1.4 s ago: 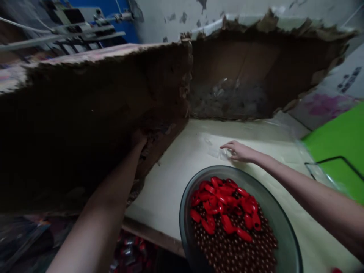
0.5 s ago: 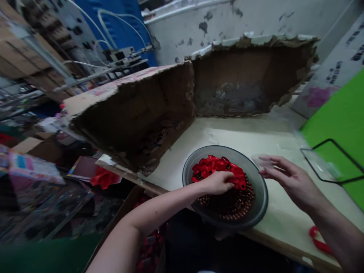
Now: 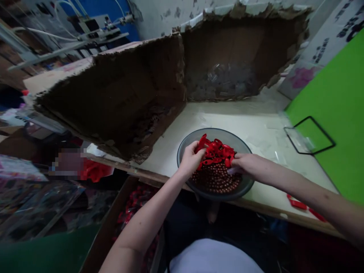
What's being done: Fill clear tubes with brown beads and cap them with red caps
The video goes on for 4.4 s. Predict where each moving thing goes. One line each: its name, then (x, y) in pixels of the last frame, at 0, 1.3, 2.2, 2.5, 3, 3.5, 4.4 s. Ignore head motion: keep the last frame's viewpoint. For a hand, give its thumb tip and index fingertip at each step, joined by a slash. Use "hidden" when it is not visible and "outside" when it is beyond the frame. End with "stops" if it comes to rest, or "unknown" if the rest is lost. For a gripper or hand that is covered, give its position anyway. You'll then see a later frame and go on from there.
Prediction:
clear plastic tube: (232, 171) (213, 147) (216, 152) (210, 148) (207, 150) (206, 149) (202, 150)
red plastic cap: hidden hidden (217, 135) (220, 133) (217, 147) (214, 146) (209, 147)
left hand: (206, 149)/(207, 147) (208, 150)/(211, 148) (213, 154)/(215, 154) (211, 151)/(210, 149) (210, 151)/(211, 146) (208, 149)/(210, 146) (207, 147)/(209, 150)
right hand: (228, 170)/(235, 174) (214, 152)/(214, 145) (222, 129)/(218, 130) (232, 125)/(232, 125) (221, 140)/(217, 138) (215, 146)/(213, 141) (213, 155)/(208, 138)

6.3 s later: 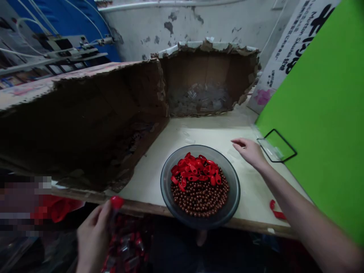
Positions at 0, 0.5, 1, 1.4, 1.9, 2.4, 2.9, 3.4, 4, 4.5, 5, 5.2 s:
clear plastic tube: hidden (237, 147) (204, 180) (204, 191) (192, 200) (195, 184) (194, 179) (194, 190) (191, 188) (182, 186) (190, 185) (189, 187)
right hand: (232, 145)/(228, 143) (233, 147)/(232, 144) (206, 179)/(202, 174) (207, 192)/(206, 193) (194, 200)/(189, 199) (197, 191)/(193, 180) (205, 176)/(198, 166) (202, 194)/(201, 187) (200, 191)/(194, 182) (216, 178)/(216, 176) (214, 175)/(213, 168) (209, 174)/(205, 163)

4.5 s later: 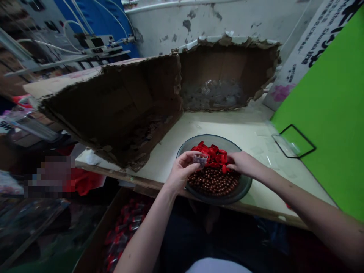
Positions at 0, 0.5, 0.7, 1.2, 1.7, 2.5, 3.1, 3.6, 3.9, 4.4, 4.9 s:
clear plastic tube: (200, 160) (206, 161) (206, 163) (210, 164) (209, 161) (210, 165) (215, 171) (142, 183) hidden hidden hidden
clear plastic tube: hidden hidden hidden hidden hidden hidden hidden hidden hidden (231, 152) (212, 179)
red plastic cap: hidden (227, 157) (224, 149) (220, 155) (216, 158) (217, 160) (220, 169) (148, 178) hidden hidden hidden
left hand: (202, 165)/(201, 155) (208, 164)/(209, 155) (207, 161)/(209, 156) (211, 162)/(213, 157) (212, 159)/(214, 158) (212, 158)/(211, 161) (216, 155)/(213, 171) (141, 173)/(142, 179) unknown
right hand: (228, 164)/(228, 163) (226, 161)/(225, 156) (224, 155)/(219, 147) (223, 148)/(220, 137) (214, 153)/(212, 144) (212, 131)/(207, 135) (214, 141)/(206, 145) (246, 132)/(243, 134) (239, 149)/(240, 143) (233, 155)/(228, 149) (215, 177)/(213, 181)

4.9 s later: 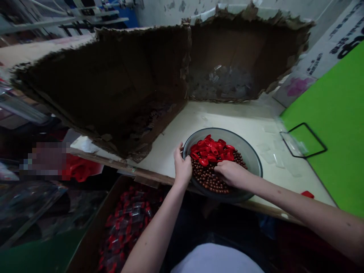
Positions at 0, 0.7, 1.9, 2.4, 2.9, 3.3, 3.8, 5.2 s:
clear plastic tube: (218, 174) (225, 160) (216, 156) (216, 154) (217, 159) (224, 160) (233, 160) (232, 172)
red plastic cap: hidden hidden hidden hidden (228, 152) (233, 158) (239, 151) (241, 169)
left hand: (189, 156)/(183, 143) (210, 162)/(217, 150) (218, 162)/(213, 154) (220, 161)/(214, 150) (219, 158)/(216, 153) (226, 157)/(224, 153) (235, 157)/(235, 152) (233, 158)/(229, 172)
right hand: (222, 173)/(219, 177) (226, 166)/(223, 159) (236, 165)/(237, 165) (216, 165)/(216, 161) (233, 151)/(231, 145) (236, 152)/(231, 145) (245, 155)/(242, 146) (243, 134)/(215, 137)

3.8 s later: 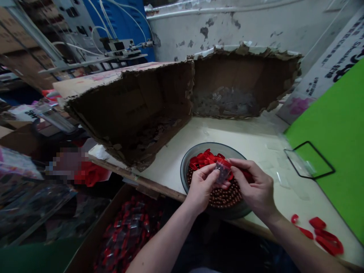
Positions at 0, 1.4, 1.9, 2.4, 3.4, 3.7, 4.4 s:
clear plastic tube: (222, 174) (222, 185) hidden hidden hidden hidden hidden
clear plastic tube: hidden hidden hidden (261, 151) (226, 184) (209, 184) (217, 167)
red plastic cap: (227, 165) (230, 183) hidden hidden hidden hidden hidden
left hand: (222, 171)/(225, 166) (223, 171)/(220, 186) unknown
right hand: (233, 169)/(230, 161) (231, 150)/(208, 151) (273, 164)/(265, 157) (258, 152)/(258, 146) (224, 190)/(224, 190) (208, 188)/(208, 187) (218, 171)/(217, 163)

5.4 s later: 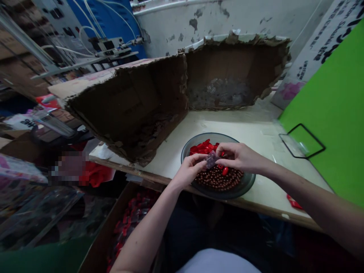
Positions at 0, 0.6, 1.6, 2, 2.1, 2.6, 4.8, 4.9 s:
clear plastic tube: (211, 160) (201, 152) (208, 155) (207, 154) (206, 154) (204, 154) hidden hidden
red plastic cap: hidden (221, 165) (219, 151) (213, 149) (211, 148) (212, 149) hidden hidden
left hand: (209, 162)/(211, 157) (199, 152)/(200, 150) (209, 156)/(211, 151) (207, 155)/(208, 151) stops
right hand: (217, 162)/(219, 159) (228, 168)/(225, 168) (221, 156)/(219, 151) (210, 147)/(209, 139) (207, 143)/(210, 140) (208, 146)/(209, 148) (263, 154)/(266, 153) (262, 157)/(265, 157)

